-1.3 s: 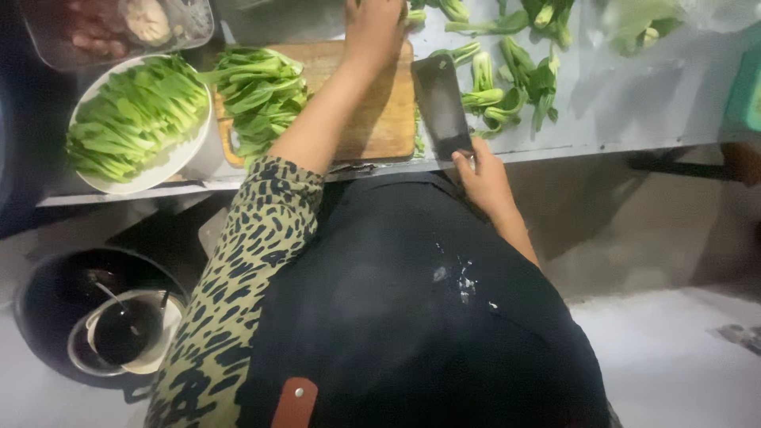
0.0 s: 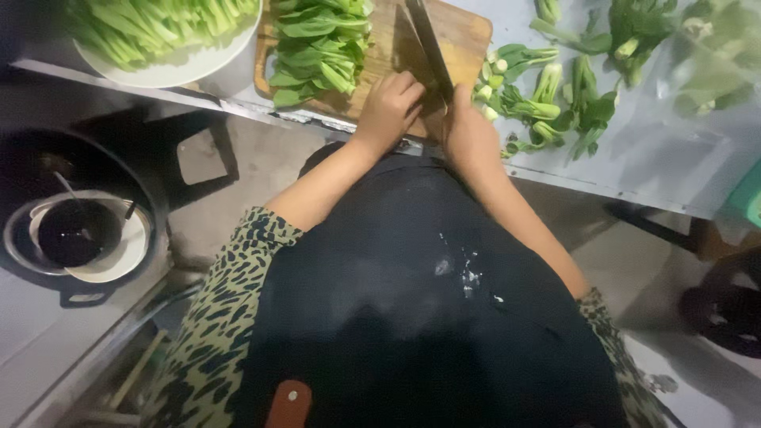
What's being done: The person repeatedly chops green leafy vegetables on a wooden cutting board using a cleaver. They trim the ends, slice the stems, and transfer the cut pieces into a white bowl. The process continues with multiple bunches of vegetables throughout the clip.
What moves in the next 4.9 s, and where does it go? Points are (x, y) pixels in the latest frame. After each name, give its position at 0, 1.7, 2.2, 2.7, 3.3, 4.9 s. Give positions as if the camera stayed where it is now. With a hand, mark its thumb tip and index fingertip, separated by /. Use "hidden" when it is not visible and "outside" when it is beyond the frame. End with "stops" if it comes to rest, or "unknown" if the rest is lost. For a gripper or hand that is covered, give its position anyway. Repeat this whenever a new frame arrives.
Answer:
steel cleaver: (430, 50) (525, 121) (539, 113) (543, 102) (494, 89) (514, 107)
loose-leaved bok choy head: (542, 29) (542, 29) hidden hidden (453, 112) (440, 100)
right hand: (448, 113)/(461, 99) (508, 174)/(515, 168) (523, 169)/(532, 161) (530, 161)/(535, 150) (501, 149)/(509, 141) (502, 144)/(507, 140)

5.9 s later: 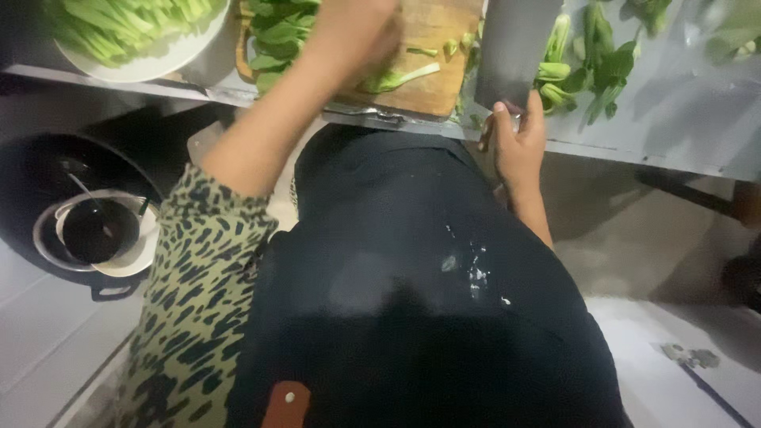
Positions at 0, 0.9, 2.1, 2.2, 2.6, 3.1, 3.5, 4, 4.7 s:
steel cleaver: (514, 53) (595, 76) (492, 13) (494, 12) (495, 11) outside (519, 36) (609, 79) (582, 47)
loose-leaved bok choy head: (414, 23) outside outside outside outside outside hidden hidden hidden
short bok choy head: hidden (497, 49) (452, 34) (453, 32) (457, 29) (447, 35) (413, 0) outside hidden
dark-leaved bok choy head: outside outside outside outside outside outside outside outside (540, 15)
right hand: (498, 103)/(505, 87) (550, 127)/(558, 120) (510, 79)/(521, 55) (509, 78)/(520, 53) (509, 83)/(522, 60) (490, 38)/(509, 16) (512, 98)/(526, 84) (564, 130)/(575, 120) (554, 108)/(559, 98)

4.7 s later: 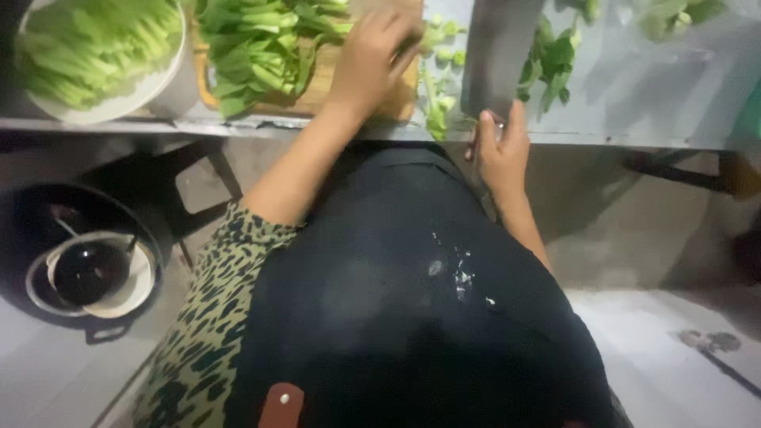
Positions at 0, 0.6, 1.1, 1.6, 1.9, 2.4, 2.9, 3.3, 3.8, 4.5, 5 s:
steel cleaver: (499, 53) (407, 43) (420, 25) (468, 54) (519, 76) (524, 87) (456, 97) (468, 65) (445, 31) (424, 12) outside
dark-leaved bok choy head: (402, 48) (375, 84) (382, 78) (339, 40) (313, 18) hidden hidden hidden hidden hidden hidden
long pale-stemmed bok choy head: (474, 45) (474, 45) (474, 45) (474, 45) (474, 45) (500, 60) outside (423, 50) (408, 54) stops
left hand: (416, 45)/(409, 36) (393, 80)/(387, 65) (393, 77)/(386, 66) unknown
right hand: (483, 115)/(489, 104) (435, 100)/(442, 84) (432, 69)/(444, 52) (465, 113)/(476, 100) (487, 127)/(498, 113) (497, 146)/(505, 136) (473, 145)/(479, 135) (477, 118)/(485, 107) (465, 93)/(473, 78) (456, 84)/(462, 67) (452, 52)/(471, 29)

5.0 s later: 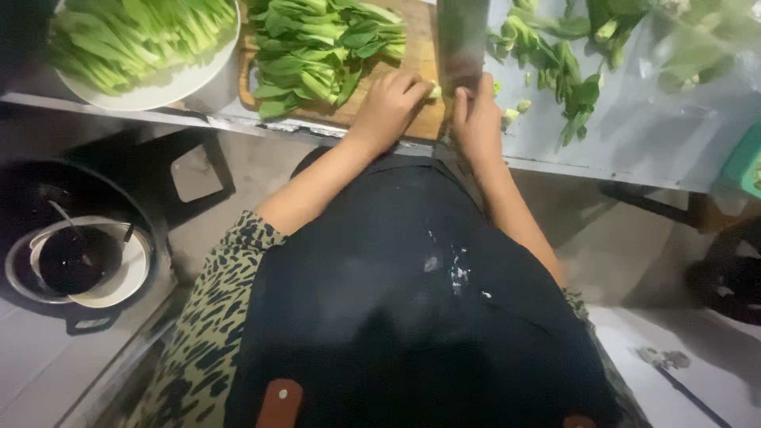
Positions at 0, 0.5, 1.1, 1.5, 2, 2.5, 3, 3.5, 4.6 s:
steel cleaver: (461, 39) (466, 85) (527, 135) (525, 115) (439, 69) (392, 76) (398, 73) (427, 91) (463, 141)
long pale-stemmed bok choy head: (416, 92) (379, 46) (325, 42) (325, 42) (325, 42) (325, 42) (325, 42) hidden hidden
small leafy bok choy head: (509, 36) (502, 39) (494, 43) (484, 12) (389, 96) (366, 107) (347, 108) (301, 36) hidden
slender bok choy head: (564, 65) (564, 65) (564, 65) (564, 65) (564, 65) (564, 65) (564, 65) (564, 65) (428, 82)
left hand: (423, 103)/(429, 87) (391, 57)/(399, 40) (505, 32)/(477, 22) (485, 18)/outside (392, 97)/(390, 83) (380, 111)/(379, 99) (362, 116)/(366, 104) (318, 48)/(318, 23) (433, 93)/(437, 79)
right hand: (459, 92)/(478, 73) (468, 143)/(478, 130) (507, 185)/(512, 181) (513, 170)/(517, 160) (453, 129)/(461, 110) (408, 143)/(420, 124) (402, 129)/(419, 109) (421, 146)/(439, 132) (452, 191)/(456, 186)

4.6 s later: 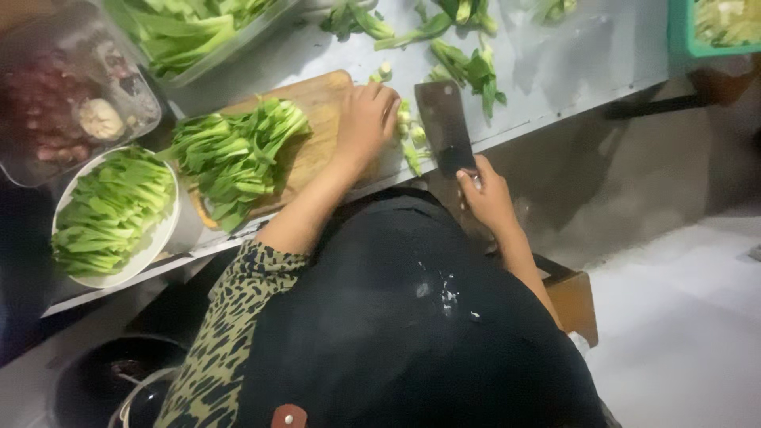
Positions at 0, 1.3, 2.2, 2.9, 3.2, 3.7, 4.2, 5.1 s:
steel cleaver: (445, 127) (383, 95) (337, 79) (390, 91) (370, 106) (417, 110) (425, 127) (396, 101)
slender bok choy head: (386, 101) (364, 135) (343, 133) (277, 107) (257, 111) hidden hidden hidden
leafy green bok choy head: hidden hidden hidden outside outside outside (398, 9) (328, 67)
left hand: (396, 106)/(393, 94) (381, 130)/(363, 117) (352, 137)/(350, 125) (296, 120)/(290, 106) (333, 143)/(327, 129) (381, 123)/(380, 114) (396, 44)/(408, 24) (332, 87)/(322, 69)
right hand: (459, 173)/(463, 167) (418, 134)/(419, 118) (372, 120)/(378, 104) (408, 151)/(412, 139) (393, 162)/(399, 141) (422, 164)/(426, 155) (434, 176)/(437, 164) (416, 145)/(418, 137)

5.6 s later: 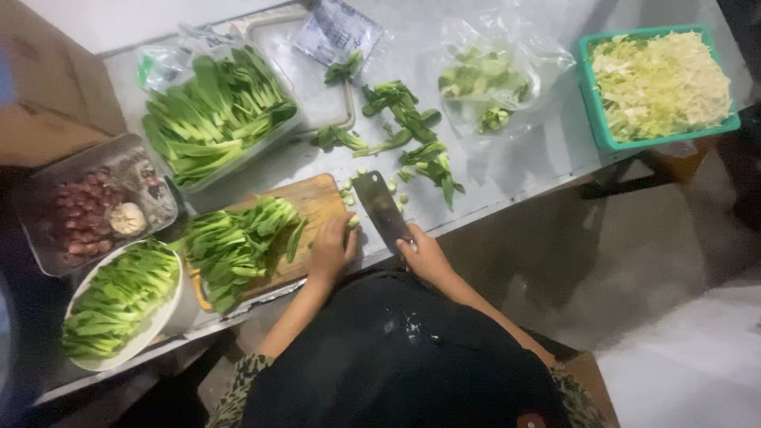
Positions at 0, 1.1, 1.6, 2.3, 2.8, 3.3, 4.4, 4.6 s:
steel cleaver: (382, 210) (373, 193) (384, 202) (385, 203) (387, 199) (368, 202) (415, 185) (430, 183)
leafy green bok choy head: (347, 226) (345, 224) (340, 231) (343, 232) (343, 229) (330, 240) (312, 239) (315, 238)
right hand: (399, 242)/(402, 229) (393, 230)/(400, 216) (399, 241)/(402, 228) (400, 241)/(406, 229) (405, 232)/(413, 218) (398, 233)/(401, 218) (434, 218)/(439, 207) (444, 222)/(451, 209)

